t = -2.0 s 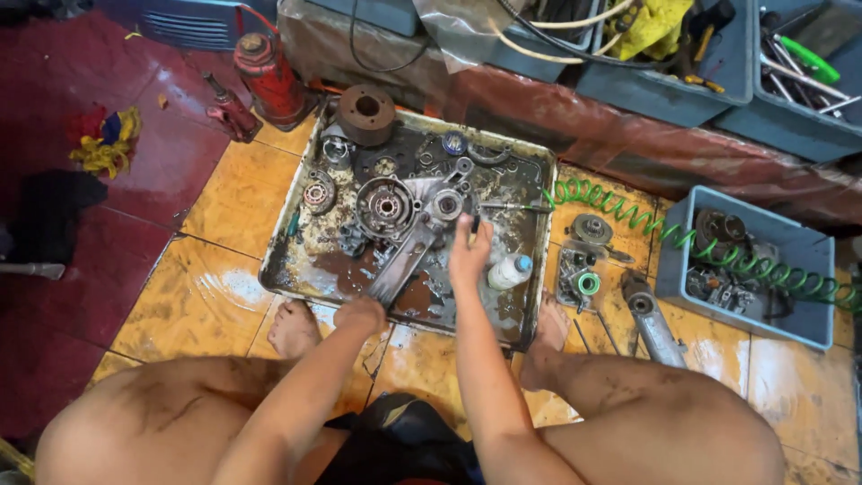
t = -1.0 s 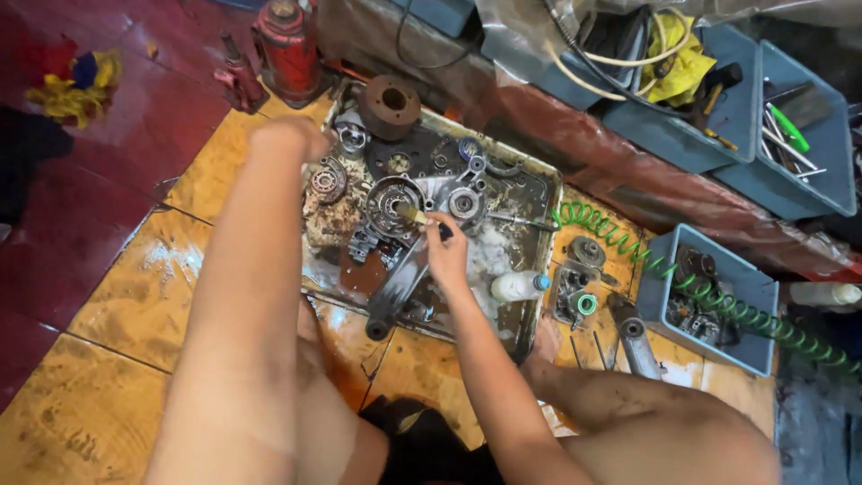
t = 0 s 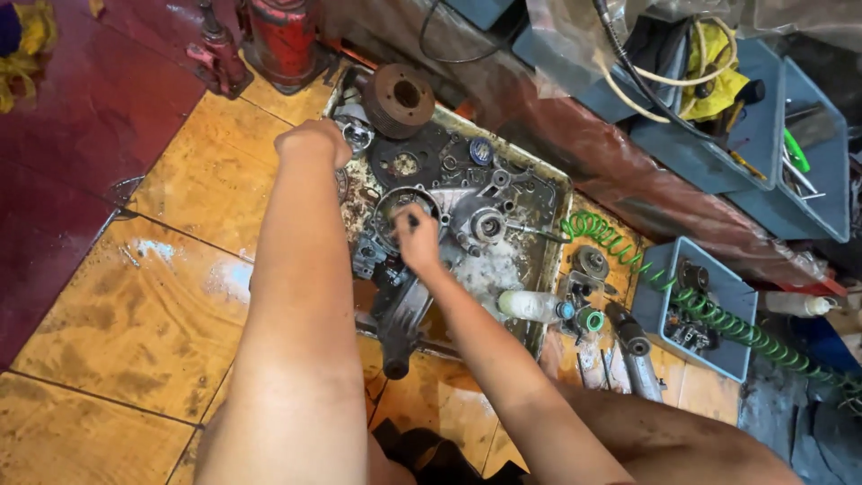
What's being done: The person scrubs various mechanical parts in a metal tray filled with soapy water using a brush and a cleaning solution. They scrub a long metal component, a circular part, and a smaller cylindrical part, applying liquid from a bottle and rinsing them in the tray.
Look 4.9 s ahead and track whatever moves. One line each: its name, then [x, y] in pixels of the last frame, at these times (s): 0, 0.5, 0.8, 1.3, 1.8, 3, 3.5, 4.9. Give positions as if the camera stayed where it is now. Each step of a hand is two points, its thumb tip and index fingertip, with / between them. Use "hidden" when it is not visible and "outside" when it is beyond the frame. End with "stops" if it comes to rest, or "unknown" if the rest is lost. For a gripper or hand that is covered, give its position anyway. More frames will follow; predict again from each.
small black-handled brush: [408, 218] [408, 228] [406, 231] [404, 222] [405, 219] [407, 230] [405, 239] [401, 232]
right hand: [400, 216]/[393, 219] [400, 225]/[397, 226] [395, 233]/[395, 234] [392, 225]/[390, 226] [393, 223]/[393, 226] [395, 228]/[389, 229] [390, 242]/[390, 241] [386, 236]/[385, 240]

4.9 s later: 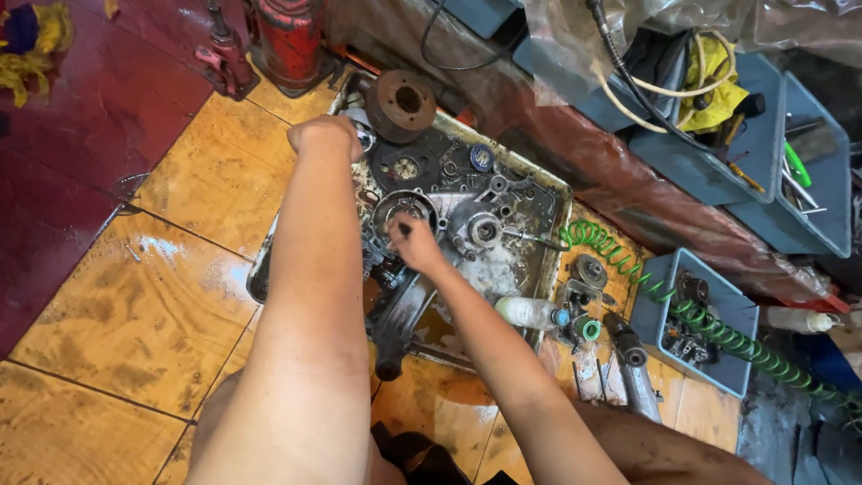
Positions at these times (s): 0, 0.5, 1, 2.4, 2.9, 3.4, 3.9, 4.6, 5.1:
small black-handled brush: [401, 225] [404, 234] [404, 214] [408, 218] [404, 225] [410, 216] [417, 221] [412, 222] [408, 243]
right hand: [387, 228]/[385, 232] [389, 233]/[387, 237] [393, 222]/[394, 229] [402, 228]/[405, 231] [395, 234]/[397, 236] [418, 228]/[425, 225] [420, 231]/[427, 228] [409, 225]/[415, 228] [402, 233]/[398, 234]

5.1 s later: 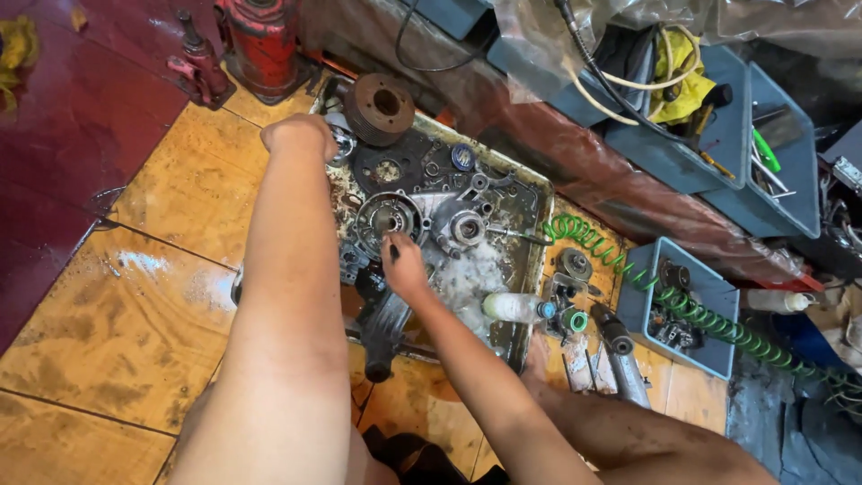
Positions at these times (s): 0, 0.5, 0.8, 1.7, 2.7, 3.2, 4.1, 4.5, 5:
small black-handled brush: [392, 247] [400, 222] [404, 218] [403, 221] [388, 224] [382, 224] [395, 240] [390, 223] [385, 224]
right hand: [385, 236]/[381, 238] [413, 219]/[400, 218] [419, 216]/[408, 211] [401, 212]/[391, 216] [381, 218]/[376, 224] [375, 216]/[371, 223] [384, 242]/[382, 247] [382, 222]/[378, 231] [377, 229]/[377, 234]

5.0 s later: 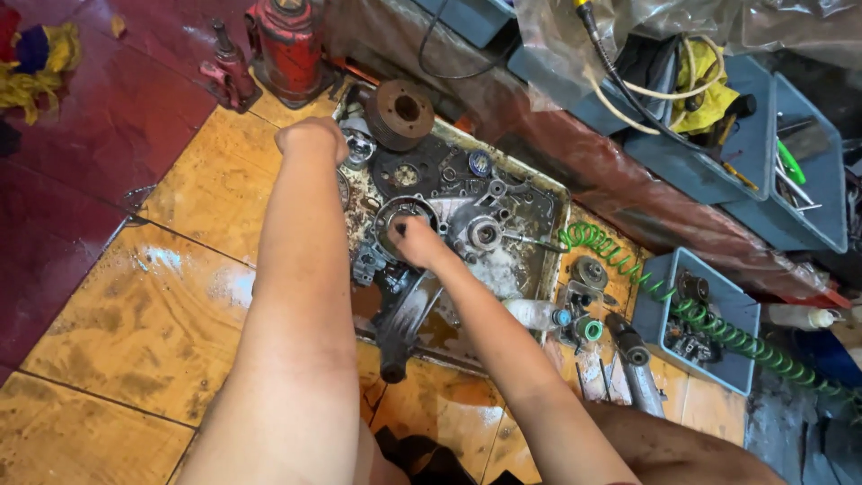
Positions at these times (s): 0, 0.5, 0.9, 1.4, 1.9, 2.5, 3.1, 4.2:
small black-handled brush: [399, 228] [411, 230] [408, 225] [413, 226] [398, 237] [413, 252] [421, 247] [409, 234]
right hand: [391, 233]/[390, 238] [411, 221]/[402, 228] [408, 216]/[399, 217] [421, 217]/[408, 214] [389, 230]/[385, 239] [407, 253]/[404, 253] [418, 236]/[407, 237] [400, 223]/[393, 229]

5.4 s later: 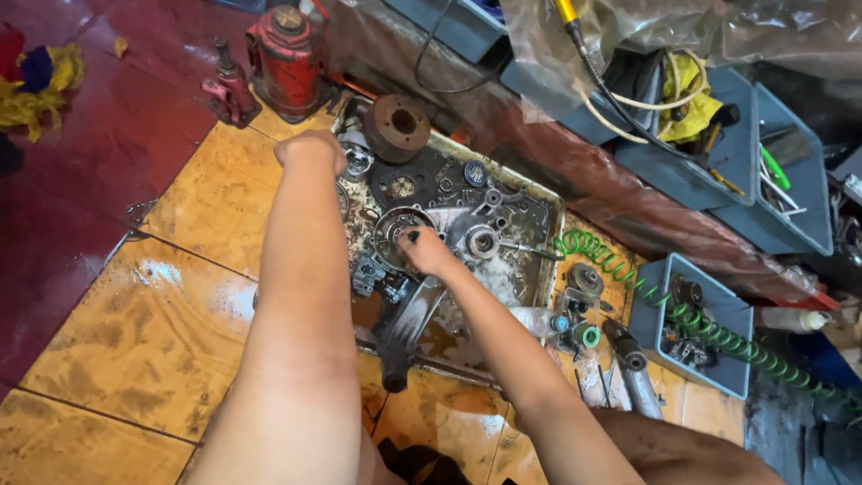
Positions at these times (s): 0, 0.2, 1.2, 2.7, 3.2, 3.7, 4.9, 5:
right hand: [400, 238]/[398, 250] [396, 242]/[400, 251] [393, 239]/[391, 246] [396, 240]/[392, 237] [408, 227]/[398, 233] [409, 228]/[399, 234] [401, 223]/[392, 228] [409, 221]/[399, 224]

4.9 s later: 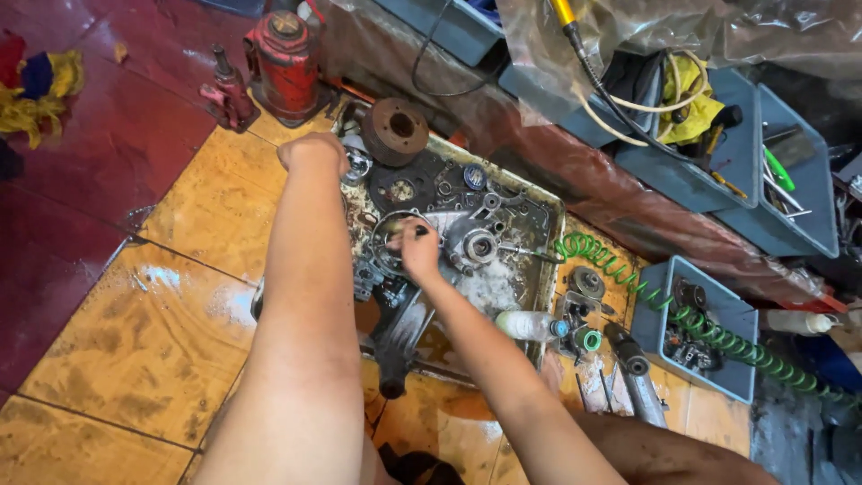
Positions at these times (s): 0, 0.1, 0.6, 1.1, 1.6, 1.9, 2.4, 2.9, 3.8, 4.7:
small black-handled brush: [408, 232] [411, 234] [407, 245] [405, 245] [403, 247] [418, 238] [425, 289] [492, 296] [379, 196] [365, 180]
plastic bottle with blue cap: [531, 326] [531, 326] [531, 326] [531, 326] [531, 326] [531, 326] [531, 326] [531, 326] [523, 316] [476, 315]
left hand: [328, 164]/[327, 160] [328, 165]/[327, 160] [325, 168]/[324, 160] [326, 166]/[324, 156] [325, 170]/[323, 159] [325, 166]/[323, 159] [324, 149]/[319, 149] [410, 208]/[396, 192] [366, 209]/[356, 201] [353, 203]/[340, 194]
right hand: [403, 227]/[394, 232] [411, 225]/[401, 228] [400, 240]/[396, 252] [397, 238]/[389, 247] [397, 242]/[389, 246] [416, 231]/[405, 234] [419, 280]/[416, 279] [495, 290]/[489, 291] [493, 330]/[543, 312] [458, 324]/[459, 307]

